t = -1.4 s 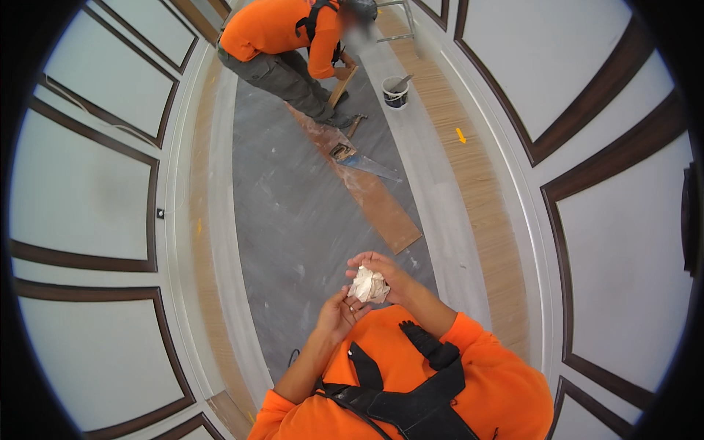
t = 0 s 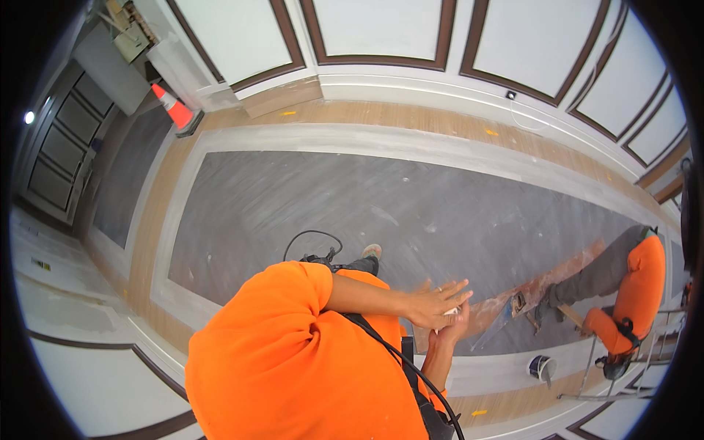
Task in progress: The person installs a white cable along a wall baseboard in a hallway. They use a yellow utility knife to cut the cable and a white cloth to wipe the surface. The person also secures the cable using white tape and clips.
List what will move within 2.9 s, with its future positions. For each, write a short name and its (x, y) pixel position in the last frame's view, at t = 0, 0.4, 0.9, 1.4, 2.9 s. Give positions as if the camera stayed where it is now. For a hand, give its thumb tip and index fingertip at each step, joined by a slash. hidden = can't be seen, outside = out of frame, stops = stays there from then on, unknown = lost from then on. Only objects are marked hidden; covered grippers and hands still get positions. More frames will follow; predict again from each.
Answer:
crumpled white cloth: (450, 312) (508, 343) (433, 311) (430, 316) (667, 170)
left hand: (461, 323)/(468, 292) (453, 265)/(453, 282) (445, 264)/(453, 287) (456, 300)/(447, 318) (601, 140)/(602, 150)
right hand: (469, 302)/(457, 291) (536, 343)/(518, 326) (458, 318)/(459, 295) (456, 316)/(467, 312) (645, 189)/(642, 175)

